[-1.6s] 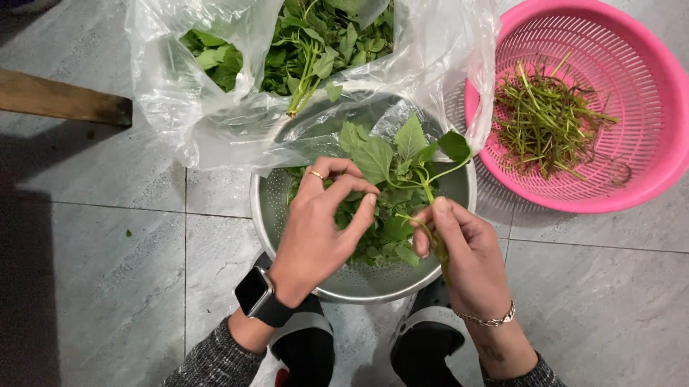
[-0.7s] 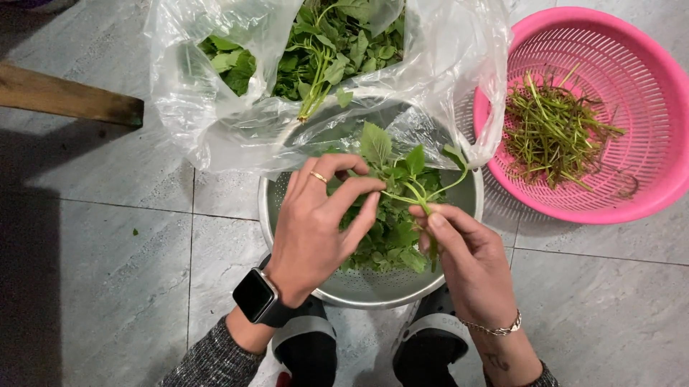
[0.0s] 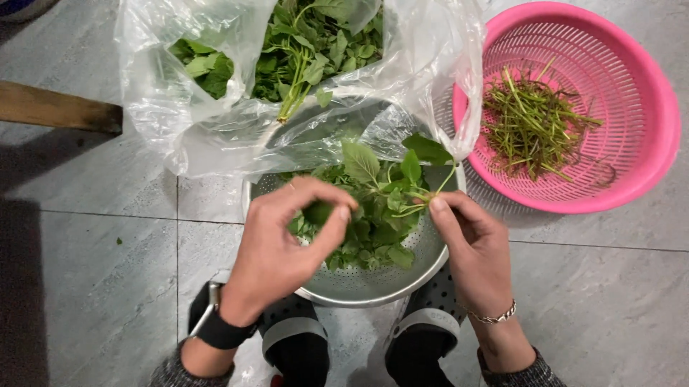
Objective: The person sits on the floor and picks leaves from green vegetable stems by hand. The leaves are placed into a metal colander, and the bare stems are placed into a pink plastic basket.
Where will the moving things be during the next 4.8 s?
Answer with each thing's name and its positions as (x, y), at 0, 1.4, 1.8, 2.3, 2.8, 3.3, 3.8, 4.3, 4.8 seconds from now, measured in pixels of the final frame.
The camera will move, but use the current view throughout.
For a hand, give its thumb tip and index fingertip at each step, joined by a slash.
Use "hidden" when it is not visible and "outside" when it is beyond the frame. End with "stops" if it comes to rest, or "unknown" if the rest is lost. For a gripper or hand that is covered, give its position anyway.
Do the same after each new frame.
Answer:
leafy green vegetable stem: (418, 197) (389, 250) (406, 255) (405, 265) (397, 260) (390, 256) (404, 237) (402, 239) (396, 241)
left hand: (344, 215)/(352, 210) (364, 197)/(380, 170) (400, 264)/(397, 256) (400, 255)/(396, 266) (388, 251)/(388, 254) (383, 236)/(380, 239) (372, 212)/(378, 198) (388, 258)/(389, 239) (384, 253)/(382, 242)
right hand: (433, 205)/(422, 200) (399, 249)/(393, 248) (414, 249)/(419, 264) (410, 261)/(412, 279) (404, 257)/(406, 273) (398, 258)/(393, 268) (407, 249)/(407, 248) (403, 253)/(404, 247) (400, 256)/(402, 251)

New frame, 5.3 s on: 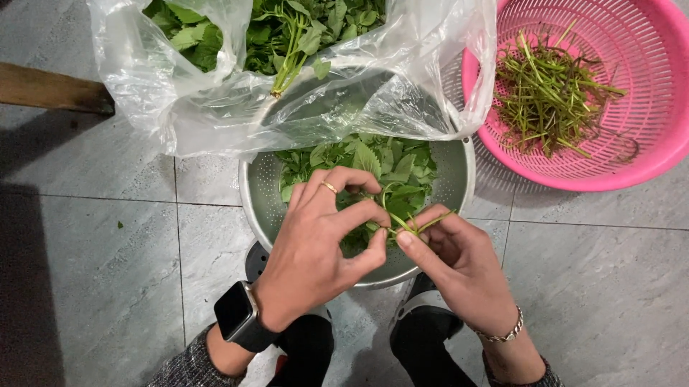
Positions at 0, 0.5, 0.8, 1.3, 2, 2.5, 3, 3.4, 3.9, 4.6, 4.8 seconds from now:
leafy green vegetable stem: (398, 224) (404, 208) (403, 209) (399, 218) (395, 229) (399, 222) (415, 206) (413, 205) (407, 208) (398, 222) (395, 229)
left hand: (383, 236)/(383, 229) (363, 231)/(363, 225) (369, 219)/(361, 205) (382, 219)/(384, 212) (381, 233)/(385, 224) (371, 222)/(375, 214) (377, 231)/(371, 218) (381, 229)/(380, 221) (371, 219)/(376, 215) (382, 226)/(381, 194) (384, 235)/(380, 216)
right hand: (401, 239)/(406, 240) (415, 229)/(417, 225) (419, 228)/(415, 224) (416, 226)/(408, 234) (401, 236)/(400, 238) (408, 233)/(405, 233) (426, 218)/(418, 214) (425, 218)/(418, 216) (418, 222)/(411, 217) (410, 231)/(402, 223) (402, 236)/(399, 235)

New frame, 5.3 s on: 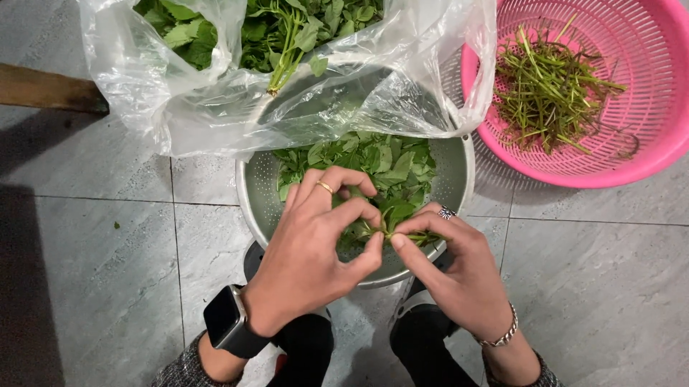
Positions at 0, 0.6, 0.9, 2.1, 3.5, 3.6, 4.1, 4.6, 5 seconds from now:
leafy green vegetable stem: (390, 230) (392, 231) (394, 230) (392, 246) (380, 249) (383, 245) (386, 260) (399, 243) (415, 220)
left hand: (380, 238)/(372, 231) (382, 240)/(375, 235) (384, 239)/(375, 237) (378, 245)/(384, 241) (358, 203)/(363, 205) (359, 198)/(369, 192) (328, 173)/(336, 168) (324, 175)/(336, 172) (329, 191)/(340, 167)
right hand: (393, 240)/(393, 244) (394, 238)/(401, 245) (395, 240)/(397, 240) (395, 247)/(393, 252) (387, 249)/(393, 257) (391, 246)/(394, 253) (398, 253)/(407, 265) (413, 237)/(411, 246) (428, 221)/(420, 230)

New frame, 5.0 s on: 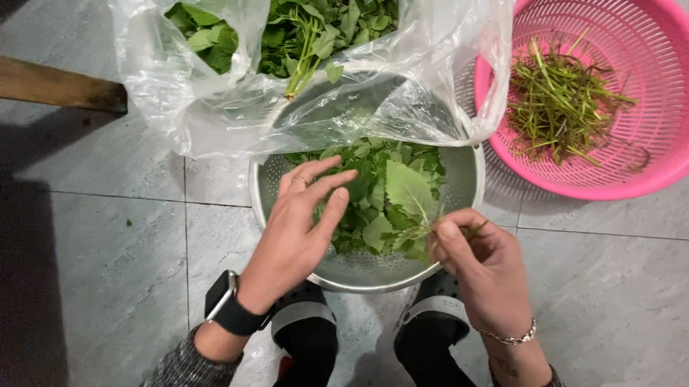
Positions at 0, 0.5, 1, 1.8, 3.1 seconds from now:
leafy green vegetable stem: (426, 226) (409, 234) (406, 236) (406, 236) (414, 229)
left hand: (345, 194)/(354, 172) (406, 245)/(395, 223) (396, 246)/(396, 238) (389, 237)/(385, 225) (384, 222)/(386, 216)
right hand: (440, 228)/(432, 236) (419, 238)/(416, 243) (415, 241)/(413, 246) (413, 242)/(415, 251) (422, 232)/(419, 244)

